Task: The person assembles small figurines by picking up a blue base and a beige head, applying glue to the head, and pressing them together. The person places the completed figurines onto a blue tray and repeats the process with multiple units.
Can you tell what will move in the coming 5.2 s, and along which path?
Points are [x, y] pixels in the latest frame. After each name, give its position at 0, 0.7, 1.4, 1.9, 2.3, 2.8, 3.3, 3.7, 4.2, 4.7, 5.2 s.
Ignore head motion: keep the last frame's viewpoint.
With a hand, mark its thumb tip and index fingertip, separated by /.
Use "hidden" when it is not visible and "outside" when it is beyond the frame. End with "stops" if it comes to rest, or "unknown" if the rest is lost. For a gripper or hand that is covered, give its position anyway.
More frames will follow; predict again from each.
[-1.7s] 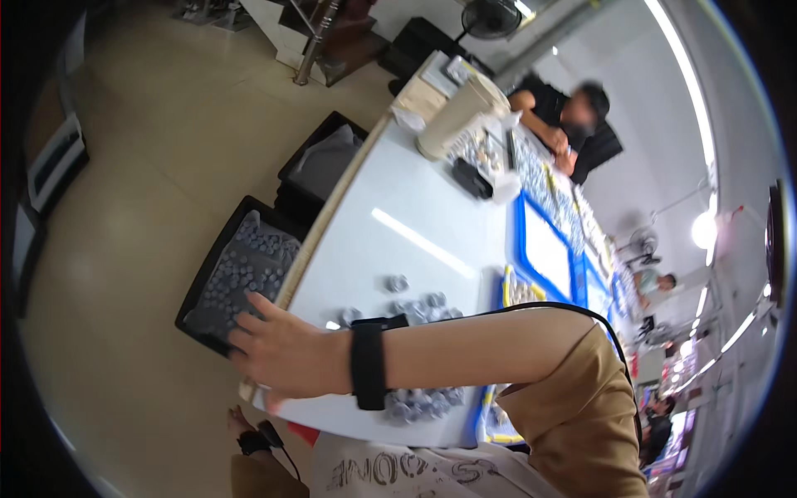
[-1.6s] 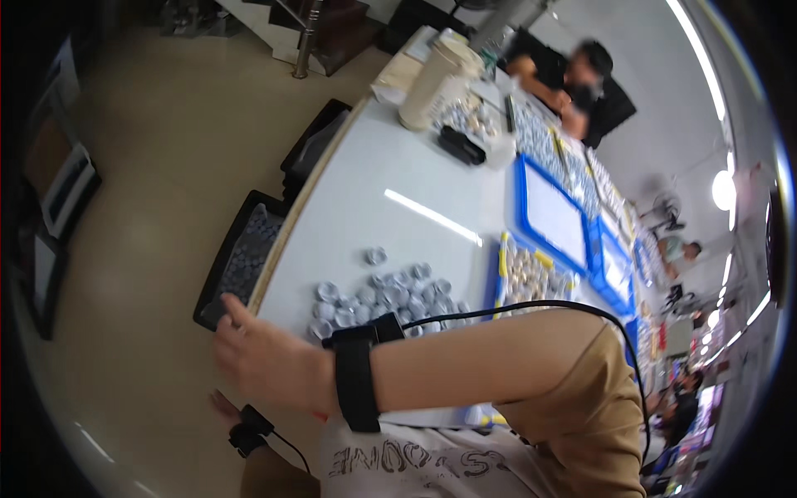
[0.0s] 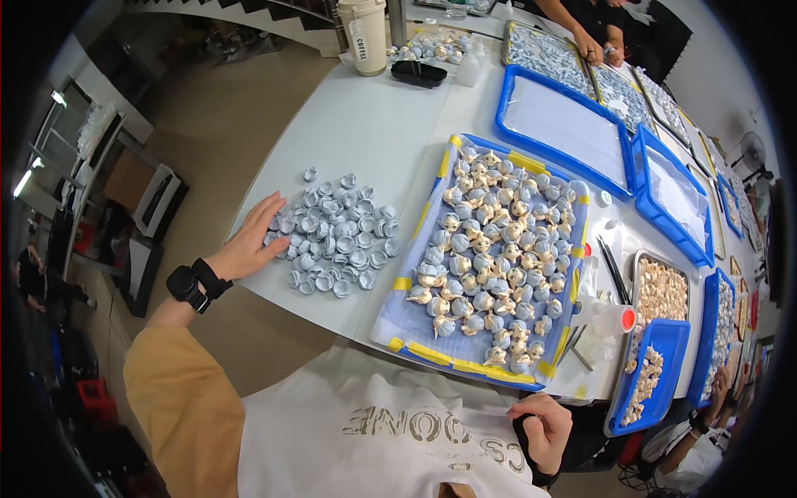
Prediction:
beige figurine head: hidden hidden hidden hidden hidden [639, 456] [581, 403] [576, 406] [620, 384] [615, 360] [609, 358]
light blue cup-shaped base: hidden hidden [243, 258] [321, 284] [428, 313] [467, 315] [467, 341] [470, 340] [476, 339] [472, 341] [452, 320]
light blue cup-shaped base: hidden hidden hidden hidden [393, 336] [450, 342] [457, 357] [462, 355] [468, 353] [461, 350] [444, 334]
left hand: [284, 242]/[283, 202] [270, 263]/[267, 224] [256, 245]/[254, 241] [356, 267]/[382, 280] [418, 287]/[435, 309] [465, 311]/[491, 311] [468, 346]/[492, 345] [481, 343]/[502, 345] [478, 328]/[484, 340] [474, 320]/[476, 344] [445, 297]/[453, 318]
right hand: [525, 418]/[516, 407] [544, 393]/[528, 390] [490, 410]/[497, 397] [645, 353]/[652, 341] [647, 351]/[655, 349] [634, 471]/[644, 443] [571, 416]/[591, 392] [573, 416]/[581, 397] [612, 393]/[629, 377] [609, 367]/[622, 354] [606, 366]/[620, 357]

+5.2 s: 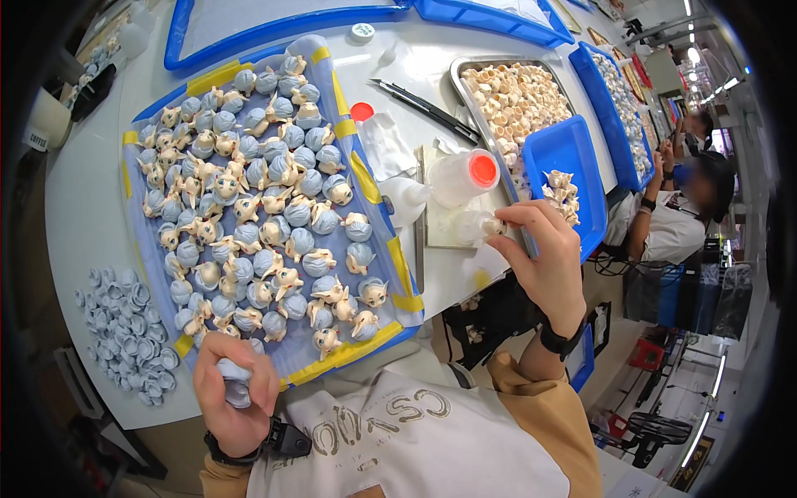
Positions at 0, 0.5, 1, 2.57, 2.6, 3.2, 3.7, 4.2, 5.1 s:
beige figurine head: [493, 227] [498, 229] [500, 240] [388, 366] [385, 365] hidden hidden hidden hidden
beige figurine head: hidden hidden hidden hidden hidden hidden hidden [442, 402] [521, 273]
light blue cup-shaped base: [233, 370] [259, 384] [288, 374] hidden hidden [236, 94] hidden hidden hidden
light blue cup-shaped base: [237, 395] [265, 411] [278, 412] hidden hidden hidden [114, 369] [274, 418] [275, 371]
left hand: [196, 366]/[238, 356] [231, 389]/[281, 369] [272, 386]/[299, 344] [377, 356]/[385, 369] [375, 355]/[385, 367] [248, 98]/[214, 102] [85, 294]/[124, 352] [309, 425]/[311, 405] [282, 385]/[290, 333]
right hand: [495, 238]/[508, 218] [495, 241]/[511, 221] [498, 252]/[514, 231] [384, 385]/[386, 343] [383, 387]/[381, 344] [506, 283]/[537, 241] [554, 182]/[562, 170] [431, 410]/[451, 401] [514, 284]/[528, 254]

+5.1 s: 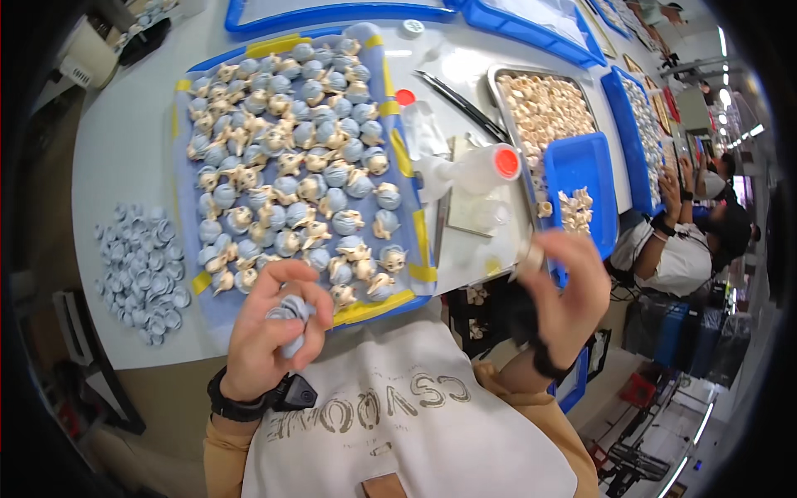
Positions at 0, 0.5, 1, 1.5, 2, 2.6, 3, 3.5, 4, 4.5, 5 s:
beige figurine head: [530, 258] [509, 213] [507, 215] [520, 218] [411, 358] [356, 332] [353, 340] [286, 140] hidden hidden hidden
light blue cup-shaped base: [290, 312] [340, 348] [333, 325] [343, 319] [351, 346] [347, 353] [317, 252] [294, 129] hidden hidden hidden
light blue cup-shaped base: [291, 345] [305, 347] [320, 350] [335, 352] hidden hidden hidden hidden hidden hidden hidden
left hand: [294, 328]/[312, 279] [355, 363]/[376, 338] [352, 339]/[364, 301] [330, 321]/[375, 296] [324, 317]/[366, 372] [326, 305]/[367, 343] [346, 335]/[365, 367] [254, 378]/[263, 385] [269, 350]/[275, 348] [257, 296]/[264, 292] [257, 293]/[264, 288]
right hand: [523, 269]/[539, 239] [513, 224]/[517, 205] [511, 227]/[524, 211] [517, 230]/[533, 213] [402, 375]/[412, 338] [370, 354]/[362, 316] [352, 362]/[335, 308] [295, 158]/[306, 131] [344, 420]/[313, 393] [435, 332]/[433, 330] [430, 352]/[428, 350]

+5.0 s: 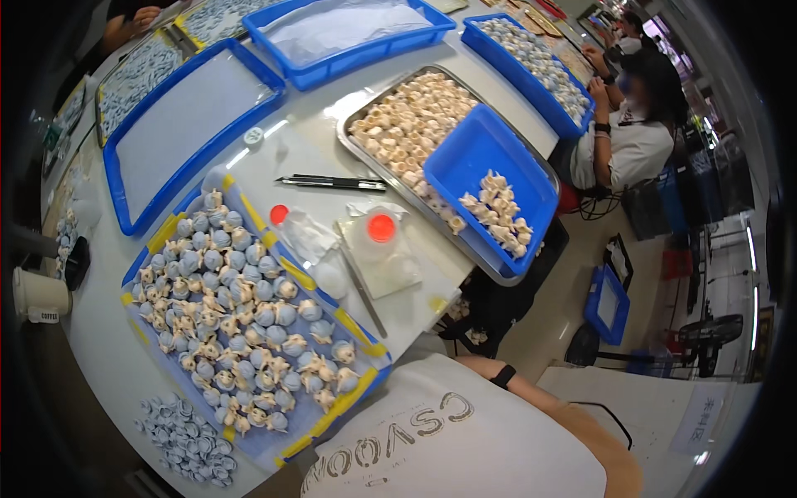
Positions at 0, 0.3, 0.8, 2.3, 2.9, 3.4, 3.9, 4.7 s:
beige figurine head: hidden hidden hidden [443, 256] [419, 263] [414, 268] [427, 261] [341, 436]
light blue cup-shaped base: hidden hidden hidden [264, 423] [291, 435] [310, 432] [318, 433] [331, 441]
left hand: [281, 408]/[284, 401] [294, 419]/[296, 411] [315, 453]/[316, 444] [263, 435]/[245, 383] [287, 449]/[281, 396] [311, 450]/[304, 413] [314, 454]/[312, 409] [306, 434]/[326, 423]
right hand: [447, 377]/[446, 375] [497, 342]/[487, 335] [472, 205]/[460, 200] [446, 265]/[446, 245] [428, 268]/[420, 249] [426, 267]/[417, 254] [434, 268]/[431, 249] [359, 443]/[336, 441]

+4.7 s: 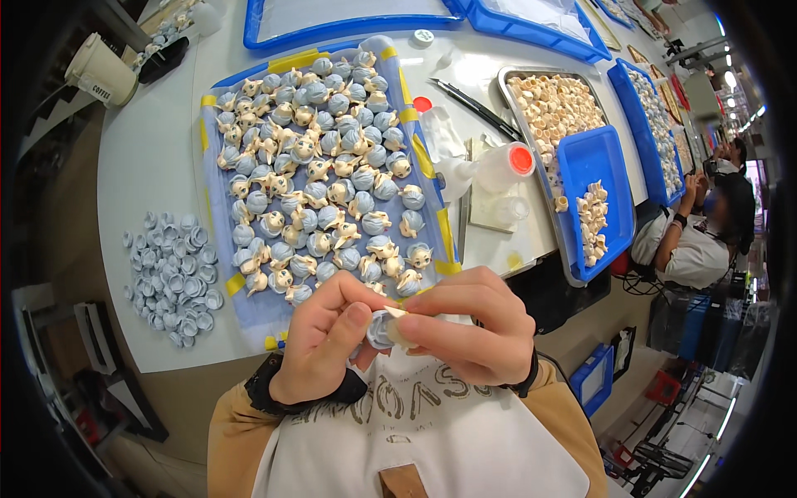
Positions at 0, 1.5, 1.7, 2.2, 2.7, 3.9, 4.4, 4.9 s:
beige figurine head: [398, 327] [267, 205] hidden hidden hidden hidden hidden hidden
beige figurine head: hidden hidden hidden [608, 208] [355, 313] [528, 212] stops
light blue cup-shaped base: [381, 330] [282, 222] hidden hidden hidden hidden hidden hidden
light blue cup-shaped base: hidden [282, 300] [347, 306] [371, 333] hidden [373, 310] [377, 322] [377, 320]
left hand: [362, 306]/[382, 309] [274, 255]/[312, 235] [345, 287]/[363, 246] [371, 316]/[401, 328] [356, 324]/[381, 311] [360, 325]/[376, 281] [364, 331]/[381, 296] [361, 338]/[376, 290]
right hand: [405, 348]/[404, 325] [589, 235]/[599, 201] [605, 191]/[611, 175] [603, 214]/[621, 179] [389, 344]/[366, 326] [526, 223]/[535, 202] [521, 217]/[527, 200] [520, 221]/[535, 205]

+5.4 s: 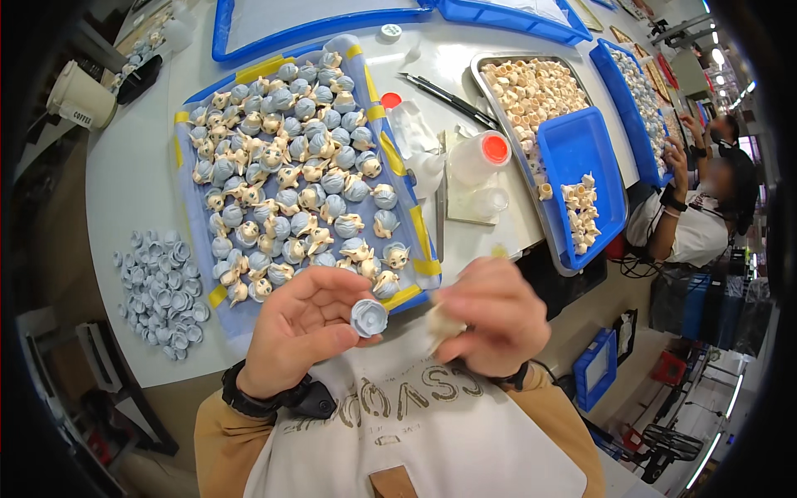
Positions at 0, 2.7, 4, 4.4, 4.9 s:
light blue cup-shaped base: hidden hidden [153, 343] [147, 346] [138, 355]
left hand: [351, 336]/[362, 285] [149, 347]/[126, 306] [158, 339]/[145, 332] [150, 341]/[140, 333] [137, 340]/[133, 337]
right hand: [426, 352]/[446, 301] [688, 409]/[692, 374] [520, 265]/[500, 259] [488, 277]/[480, 265] [473, 283]/[466, 269]

